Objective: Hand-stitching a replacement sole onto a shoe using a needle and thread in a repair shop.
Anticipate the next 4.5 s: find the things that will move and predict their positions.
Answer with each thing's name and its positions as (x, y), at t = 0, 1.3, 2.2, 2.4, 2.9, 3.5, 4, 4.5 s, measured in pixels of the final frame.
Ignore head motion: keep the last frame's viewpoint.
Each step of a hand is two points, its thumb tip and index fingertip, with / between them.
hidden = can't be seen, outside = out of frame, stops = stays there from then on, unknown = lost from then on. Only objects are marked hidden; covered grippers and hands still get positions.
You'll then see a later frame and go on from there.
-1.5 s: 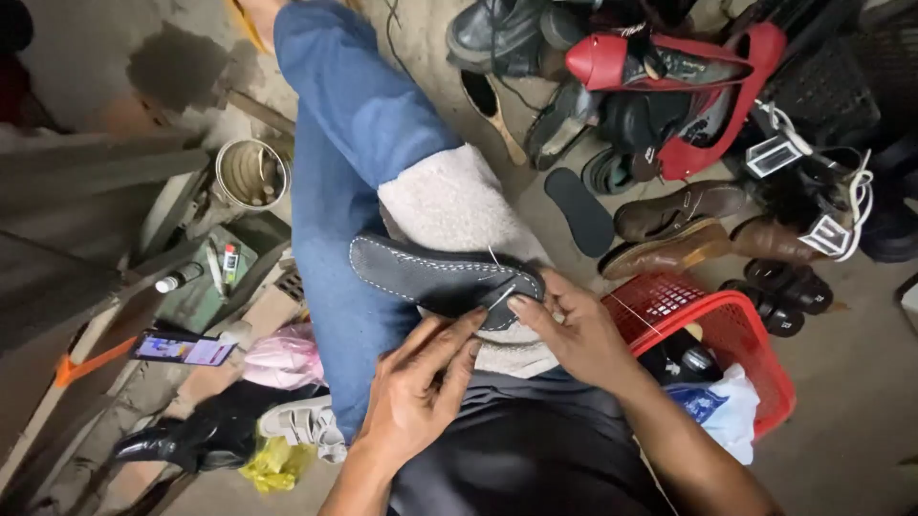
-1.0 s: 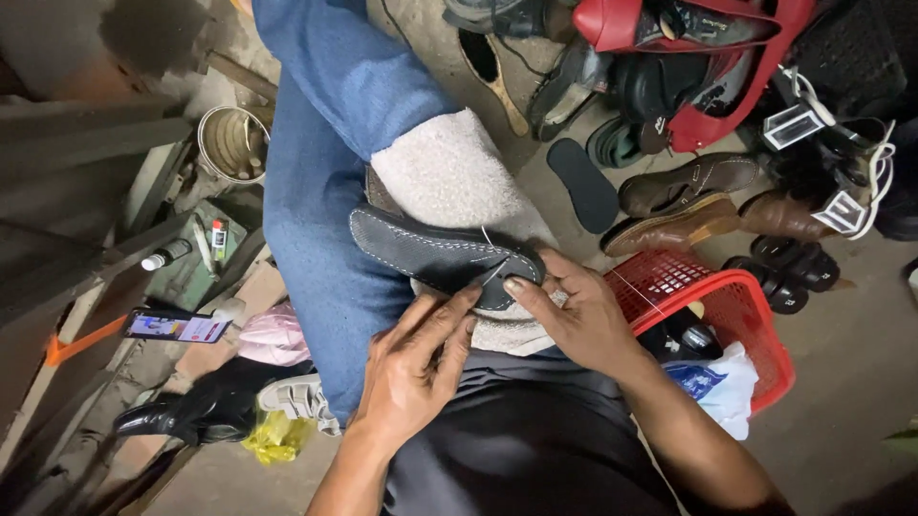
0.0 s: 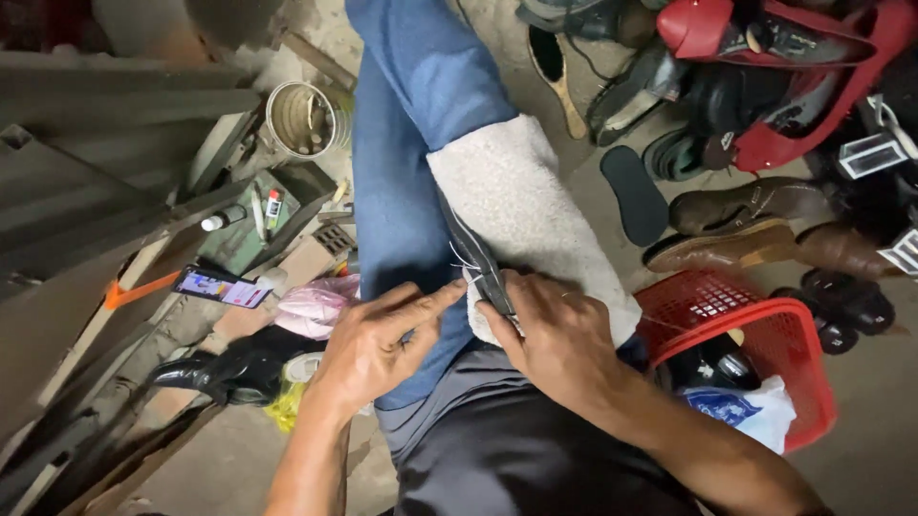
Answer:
black shoe sole with white stitching: (478, 265) (456, 281) (464, 276) stops
stitching awl with wooden handle: (438, 304) (422, 294) (388, 327) (377, 335) (412, 329) (437, 286) (424, 302) (442, 309)
white sewing thread: (468, 265) (481, 280) (433, 290) (435, 281) (444, 281) (451, 265) (501, 279) (505, 275)
left hand: (429, 313)/(464, 292) (443, 300)/(450, 290) (425, 314)/(402, 338) (407, 318)/(393, 348) (442, 317)/(448, 319) (446, 280)/(456, 270) (453, 287)/(459, 279) (463, 294)/(467, 291)
right hand: (483, 302)/(501, 280) (526, 309)/(515, 301) (542, 334)/(525, 342) (550, 343)/(556, 349) (465, 328)/(474, 261) (477, 316)/(493, 269) (520, 286)/(526, 302) (489, 324)/(502, 268)

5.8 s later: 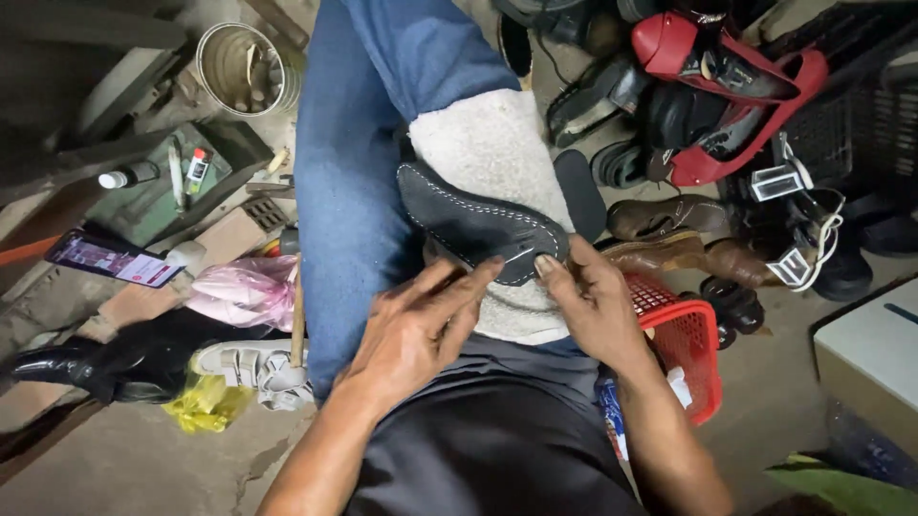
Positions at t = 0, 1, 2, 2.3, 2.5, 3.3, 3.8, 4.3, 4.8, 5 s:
black shoe sole with white stitching: (480, 226) (464, 254) (426, 259) (424, 259) (420, 259) (412, 258) stops
stitching awl with wooden handle: (491, 268) (439, 284) hidden hidden hidden hidden hidden (329, 299) (360, 299) (397, 281)
white sewing thread: hidden hidden (480, 252) (487, 244) (449, 260) (446, 255) (456, 269) (388, 267) (392, 269) (417, 255)
left hand: (477, 297)/(499, 277) (441, 310)/(480, 289) (409, 289)/(416, 288) (411, 280)/(415, 284) (409, 285)/(419, 282) (407, 285)/(417, 282) (428, 290)/(413, 275) (376, 301)/(343, 299) (391, 293)/(385, 275) (415, 273)/(421, 263)
right hand: (543, 265)/(539, 261) (489, 299)/(497, 295) (496, 271)/(504, 259) (569, 234)/(593, 180) (477, 290)/(438, 220) (460, 262)/(442, 249) (483, 291)/(459, 245) (469, 298)/(464, 289) (474, 303)/(479, 331) (501, 306)/(502, 345)

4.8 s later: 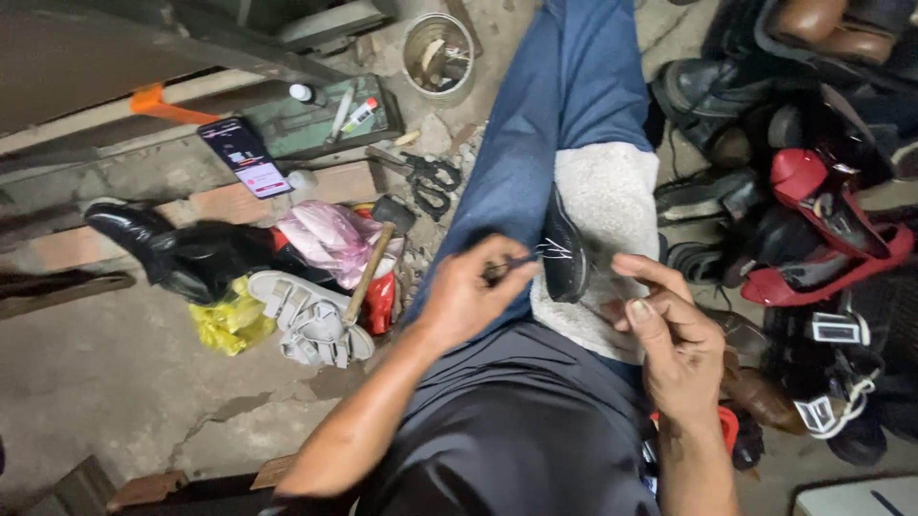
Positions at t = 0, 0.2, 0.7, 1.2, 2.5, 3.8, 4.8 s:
black shoe sole with white stitching: (561, 251) (566, 250) (565, 244) (574, 247) (577, 247) stops
stitching awl with wooden handle: (499, 269) (533, 269) (532, 296) (544, 277) (537, 266) (548, 255) (560, 265)
white sewing thread: (554, 252) (563, 252) (557, 250) (565, 250) (582, 258) (587, 261) (611, 260)
left hand: (534, 274)/(527, 258) (557, 267)/(560, 261) (560, 284)/(540, 303) (552, 258)/(563, 257) (555, 259)/(569, 237) (585, 251)/(585, 263) (587, 261)/(591, 259)
right hand: (635, 304)/(620, 332) (655, 316)/(639, 350) (565, 297)/(591, 261) (562, 293)/(596, 262) (582, 297)/(606, 279) (593, 292)/(611, 290) (580, 297)/(615, 261)

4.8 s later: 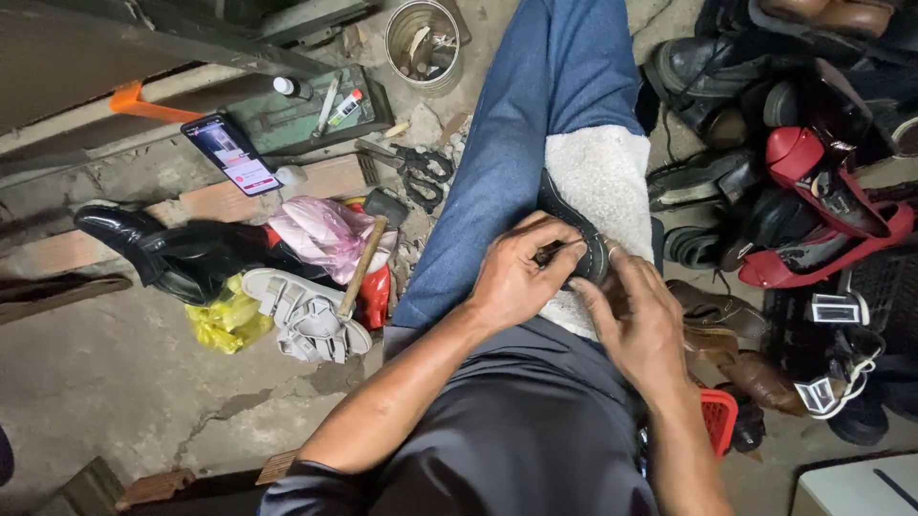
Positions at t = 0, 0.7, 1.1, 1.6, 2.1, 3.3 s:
black shoe sole with white stitching: (572, 232) (571, 237) (572, 236) (576, 236) (586, 234) (732, 425)
stitching awl with wooden handle: (549, 254) (533, 258) (531, 261) (534, 255) (543, 244) (492, 247)
white sewing thread: (602, 247) (704, 246) hidden hidden hidden hidden
left hand: (577, 248)/(581, 246) (566, 251)/(576, 228) (562, 259)/(565, 224) (567, 258)/(566, 218) (569, 255)/(565, 217) (521, 252)/(527, 236)
right hand: (571, 285)/(605, 248) (743, 272)/(779, 255) (604, 262)/(604, 252) (566, 291)/(611, 234) (606, 265)/(610, 274) outside

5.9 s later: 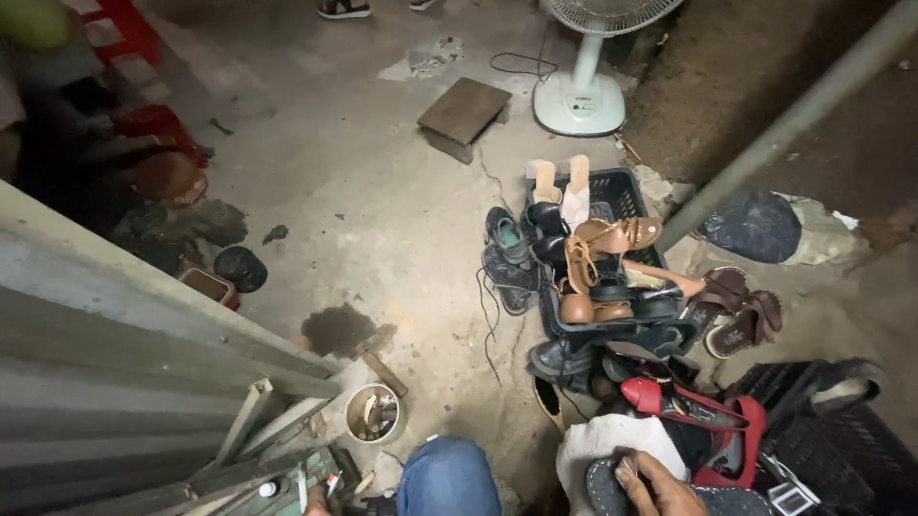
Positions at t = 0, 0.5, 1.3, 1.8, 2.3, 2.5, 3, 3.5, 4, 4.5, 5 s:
black shoe sole with white stitching: (681, 499) (629, 486) outside outside outside outside outside outside (687, 510) (681, 505) outside
stitching awl with wooden handle: hidden hidden hidden outside hidden hidden hidden hidden (320, 474) (331, 464) outside
small lighter with red top: hidden (374, 483) outside outside outside outside outside (369, 512) (325, 477) (335, 479) (346, 481)
white sewing thread: hidden hidden hidden outside outside outside outside outside (641, 503) outside outside
right hand: (618, 467)/(616, 454) (620, 487)/(624, 484) outside outside outside outside outside outside outside/(649, 514) outside/(635, 515) outside

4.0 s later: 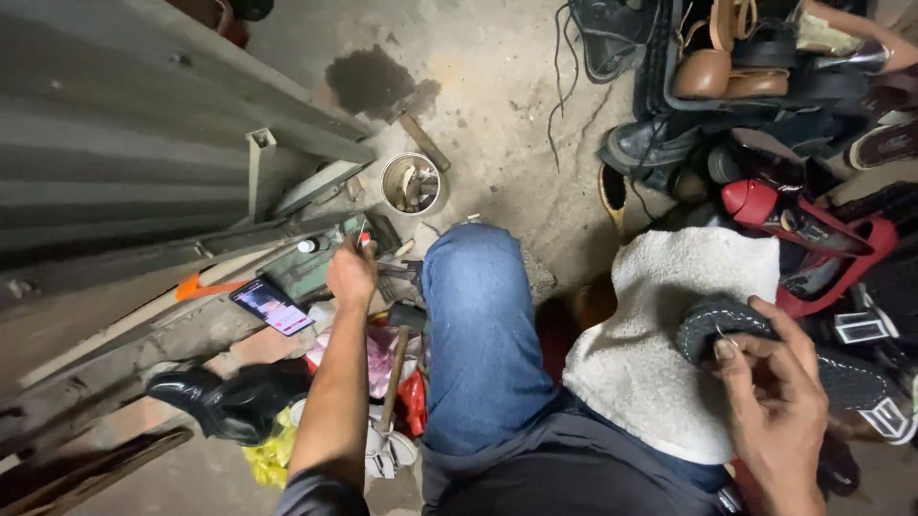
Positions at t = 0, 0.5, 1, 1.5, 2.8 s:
black shoe sole with white stitching: (782, 351) (780, 347) (782, 376) (745, 336) (679, 386)
stitching awl with wooden handle: (359, 241) (365, 237) (624, 353) (670, 475) (704, 455)
white sewing thread: (720, 333) (706, 356) (692, 381) hidden hidden
left hand: (370, 241)/(361, 241) (379, 226)/(375, 224) (665, 362)/(664, 340) (716, 458)/(727, 417) (713, 485)/(748, 459)
right hand: (725, 351)/(726, 344) (715, 347)/(710, 344) (691, 391)/(696, 387) (729, 454)/(703, 393) (730, 446)/(713, 445)

